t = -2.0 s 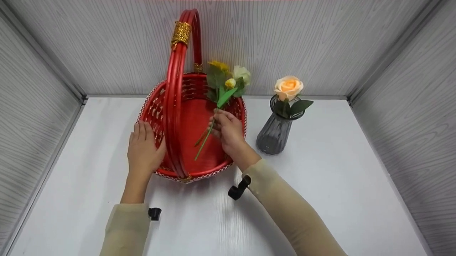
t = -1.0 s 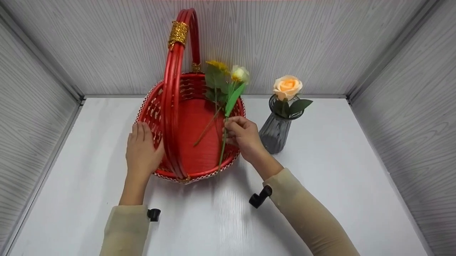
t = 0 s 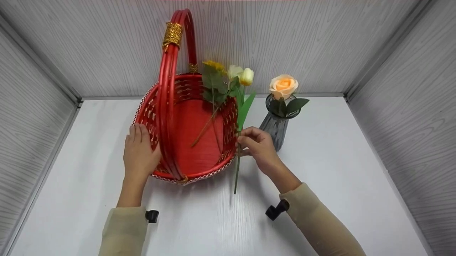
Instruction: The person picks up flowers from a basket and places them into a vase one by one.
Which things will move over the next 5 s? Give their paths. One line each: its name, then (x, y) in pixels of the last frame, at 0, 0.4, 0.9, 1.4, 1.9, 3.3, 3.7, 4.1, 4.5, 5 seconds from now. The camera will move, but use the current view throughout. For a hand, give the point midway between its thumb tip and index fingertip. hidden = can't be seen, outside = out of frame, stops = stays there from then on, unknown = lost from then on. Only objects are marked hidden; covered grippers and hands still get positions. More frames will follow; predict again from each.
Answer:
pale yellow tulip: (242, 117) (266, 124) (320, 108) (374, 96) (367, 82) (319, 76) (307, 79) (303, 78) (304, 83) (295, 99)
right hand: (236, 135) (255, 142) (298, 119) (334, 96) (328, 82) (299, 88) (291, 92) (287, 91) (288, 96) (290, 99)

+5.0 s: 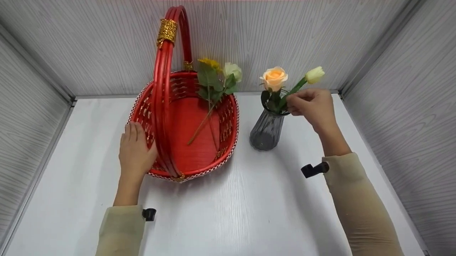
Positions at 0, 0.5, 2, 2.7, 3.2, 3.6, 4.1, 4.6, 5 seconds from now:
right hand: (285, 95) (270, 102) (205, 109) (201, 110) (200, 111) (203, 110) (204, 110) stops

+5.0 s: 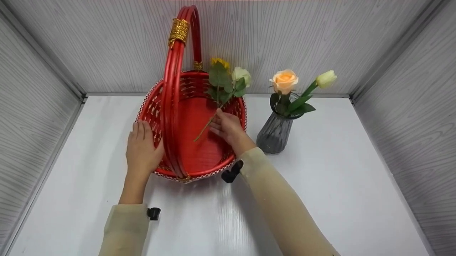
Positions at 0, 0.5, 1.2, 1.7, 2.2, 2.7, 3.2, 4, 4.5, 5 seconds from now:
white rose: (228, 99) (229, 100) (228, 102) (223, 99) (216, 99) (215, 103) stops

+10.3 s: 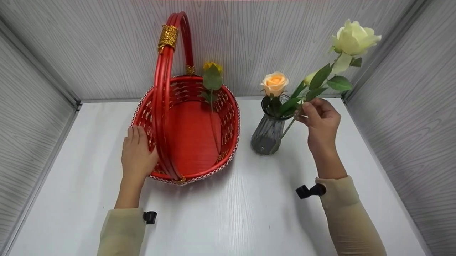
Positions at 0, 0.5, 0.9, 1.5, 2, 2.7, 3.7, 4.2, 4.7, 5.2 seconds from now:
white rose: (318, 85) (340, 80) (354, 80) (326, 79) (301, 76) (293, 77) (291, 95) stops
right hand: (302, 101) (317, 89) (329, 85) (307, 90) (288, 90) (283, 96) (258, 125) (221, 124) (207, 116) (204, 113)

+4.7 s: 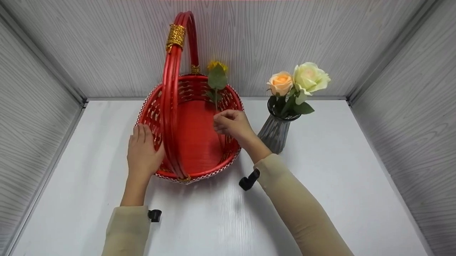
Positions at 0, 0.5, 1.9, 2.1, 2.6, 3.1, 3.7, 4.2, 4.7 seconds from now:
yellow sunflower: (216, 89) (216, 89) (216, 89) (216, 89) (216, 89) (214, 89) (215, 88) (211, 88) (206, 90)
right hand: (212, 115) (209, 112) (215, 107) (213, 109) (212, 108) (210, 106) (210, 105) (205, 106) (205, 109)

